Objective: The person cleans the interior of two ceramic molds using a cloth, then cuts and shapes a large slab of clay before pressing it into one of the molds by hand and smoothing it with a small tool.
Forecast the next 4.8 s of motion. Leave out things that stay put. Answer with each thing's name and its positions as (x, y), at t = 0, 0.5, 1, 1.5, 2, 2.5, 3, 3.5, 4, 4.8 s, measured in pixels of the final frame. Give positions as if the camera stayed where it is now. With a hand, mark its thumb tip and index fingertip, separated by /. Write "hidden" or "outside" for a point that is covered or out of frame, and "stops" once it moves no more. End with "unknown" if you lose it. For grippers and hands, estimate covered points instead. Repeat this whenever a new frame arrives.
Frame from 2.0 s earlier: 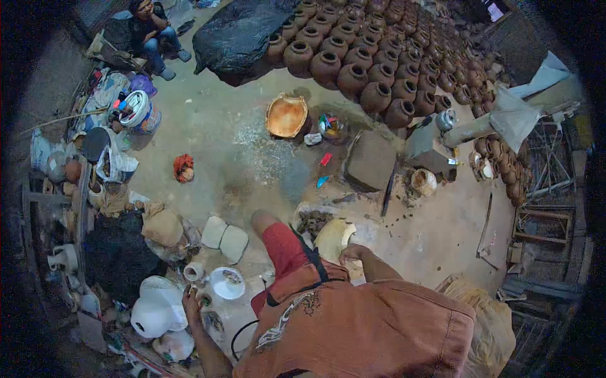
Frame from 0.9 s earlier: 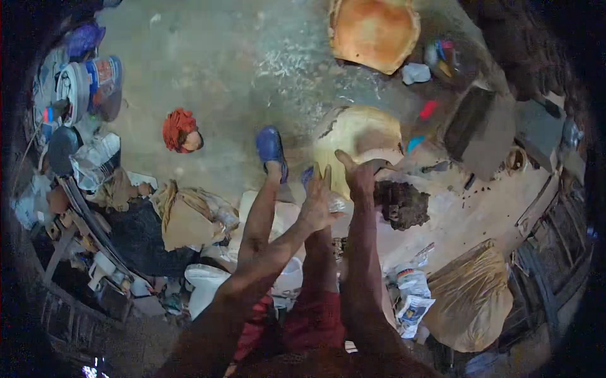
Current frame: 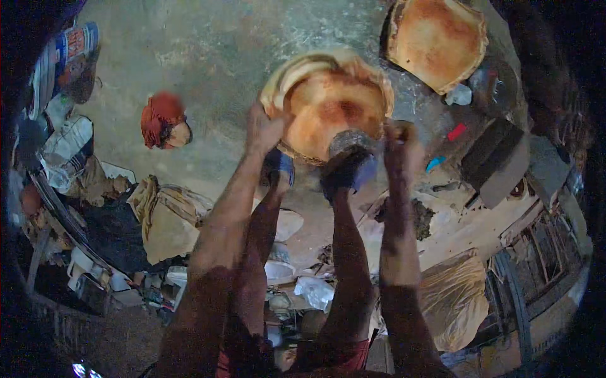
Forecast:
large plaster mold half: (327, 109) (315, 88) (309, 75) (324, 78) (324, 78) (324, 78) (328, 65) (326, 74) (344, 79) (347, 64)
red and tan cloth bundle: (165, 121) (165, 121) (165, 121) (179, 130) (277, 98) (331, 121) (308, 111) (296, 79) (348, 57) (362, 107)
left hand: (289, 114)/(279, 102) (264, 78)/(263, 73) (242, 50)/(219, 32) (170, 140)/(160, 138) (268, 134)/(262, 122) (284, 110)/(265, 95) (257, 82)/(271, 65) (259, 82)/(271, 63) (323, 84)/(294, 62) (316, 99)/(286, 76)
right hand: (379, 125)/(394, 122) (366, 109)/(379, 103) (367, 99)/(373, 95) (394, 125)/(396, 114) (320, 158)/(324, 116) (339, 151)/(350, 141) (323, 121)/(308, 105) (315, 85)/(309, 70) (359, 71)/(361, 57) (363, 114)/(371, 102)

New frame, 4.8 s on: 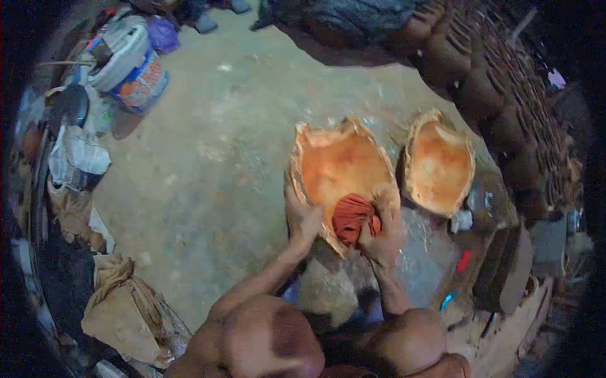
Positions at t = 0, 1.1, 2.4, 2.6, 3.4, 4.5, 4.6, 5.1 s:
large plaster mold half: (343, 175) (330, 197) (241, 185) (249, 184) stops
large plaster mold half: (438, 165) (438, 165) (438, 165) (438, 165) (418, 180) (413, 216) (403, 214) (417, 217)
red and tan cloth bundle: (358, 215) (298, 150) (428, 252) (416, 258) (463, 270) (386, 193) (381, 190) (416, 198)
left hand: (313, 205)/(287, 179) (300, 224)/(276, 201) (201, 170)/(173, 151) (329, 135)/(307, 100) (376, 181)/(373, 160) (365, 197)/(367, 190) (355, 188)/(362, 186) (396, 205)/(383, 186)
right hand: (360, 219)/(367, 202) (317, 147)/(317, 134) (436, 250)/(442, 232) (419, 263)/(426, 250) (461, 284)/(468, 276) (402, 195)/(405, 183) (400, 189)/(404, 178) (425, 193)/(433, 183)

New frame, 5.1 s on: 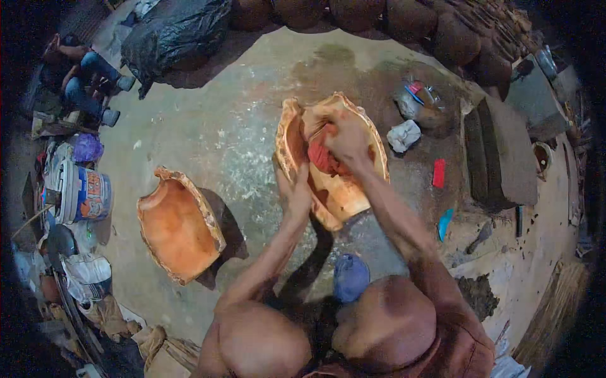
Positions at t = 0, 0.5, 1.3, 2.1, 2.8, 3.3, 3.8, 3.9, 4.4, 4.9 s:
red and tan cloth bundle: (324, 144) (359, 184) (315, 159) (298, 133) (209, 130) (210, 136) stops
left hand: (296, 167)/(278, 156) (315, 173)/(286, 163) (296, 189)/(275, 181) (301, 200)/(284, 188) (305, 203)/(288, 188) (278, 213)/(260, 206) (502, 264)/(483, 249) (507, 262)/(491, 257) (521, 269)/(506, 263) (521, 192)/(509, 193)
right hand: (324, 134)/(325, 118) (369, 171)/(374, 157) (319, 150)/(321, 139) (299, 116)/(302, 104) (196, 146)/(199, 131) (413, 268)/(416, 274) (432, 253)/(432, 254) (435, 220)/(439, 222) (431, 179)/(436, 182) (421, 110)/(422, 109)

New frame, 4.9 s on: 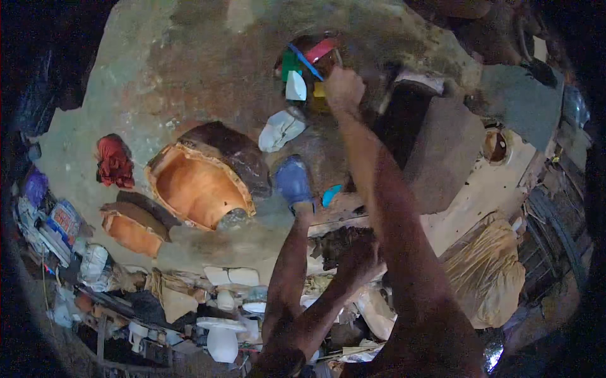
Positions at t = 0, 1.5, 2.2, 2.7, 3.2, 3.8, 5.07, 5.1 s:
red plastic scraper: hidden (390, 148) (403, 130) (448, 98) (418, 174) (414, 203) (362, 201) (351, 200)
left hand: (383, 254)/(374, 243) (360, 211)/(377, 204) (363, 216)/(387, 205) (377, 215)/(399, 204) (384, 217)/(403, 208) (396, 212)/(411, 202) (331, 216)/(336, 202) (327, 217)/(327, 202)
right hand: (329, 79)/(333, 75) (407, 161)/(401, 147) (416, 149)/(413, 137) (448, 124)/(446, 118) (429, 184)/(430, 175) (427, 201)/(425, 193) (364, 218)/(372, 209) (357, 218)/(363, 208)

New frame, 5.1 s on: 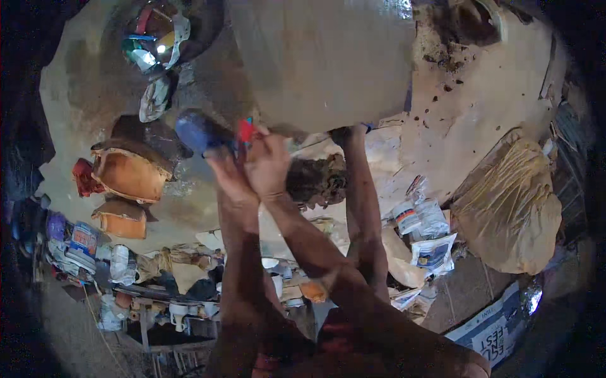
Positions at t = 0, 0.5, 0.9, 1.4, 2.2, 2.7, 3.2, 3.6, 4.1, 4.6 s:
red plastic scraper: (246, 129) (212, 87) stops
long black wire clay cutter: (409, 94) (400, 37) (405, 35) (501, 129) (535, 83) (377, 71) (352, 59) (311, 43) outside outside
water basin with tools: (154, 37) (154, 37) (154, 37) (154, 37) (154, 37) (154, 37) (149, 57) (122, 63) (111, 56) (111, 56)
left hand: (202, 160)/(221, 140) (255, 183)/(256, 176) (332, 180)/(326, 178) (474, 40)/(467, 39) (461, 196)/(458, 180) (168, 59)/(153, 53) (172, 86)/(176, 78) (107, 108)/(108, 108) (170, 57)/(171, 24) (154, 53)/(153, 29)
right hand: (250, 150)/(252, 136) (391, 96)/(399, 92) (402, 83)/(410, 75) (453, 211)/(445, 198) (498, 182)/(493, 167) (467, 167)/(481, 148) (424, 201)/(441, 184) (407, 162)/(435, 145) (419, 5)/outside outside

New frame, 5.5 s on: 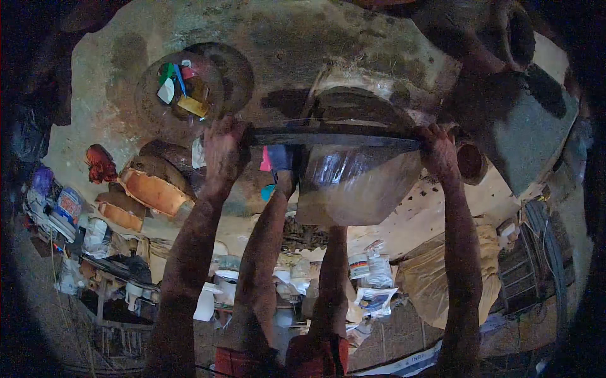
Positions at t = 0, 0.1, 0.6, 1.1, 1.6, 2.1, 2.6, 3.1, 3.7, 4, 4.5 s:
long black wire clay cutter: (333, 137) (342, 139) (379, 146) (396, 165) (374, 147) (367, 165) (348, 260) (342, 266) (413, 210) (402, 220) (402, 220)
left hand: (240, 147)/(246, 127) (252, 144)/(259, 126) (277, 134)/(282, 117) (265, 132)/(273, 109) (263, 109)/(270, 90) (272, 129)/(276, 111) (274, 215)/(277, 201) (271, 233)/(271, 224) (320, 245)/(314, 233) (304, 227)/(305, 220) (298, 220)/(299, 215)
right hand: (426, 149)/(417, 126) (432, 148)/(425, 131) (436, 165)/(433, 147) (431, 165)/(432, 146) (426, 150)/(434, 135) (421, 159)/(431, 144) (384, 224)/(387, 213) (358, 246)/(362, 239) (374, 220)/(383, 216) (370, 213)/(368, 209) (349, 217)/(353, 213)

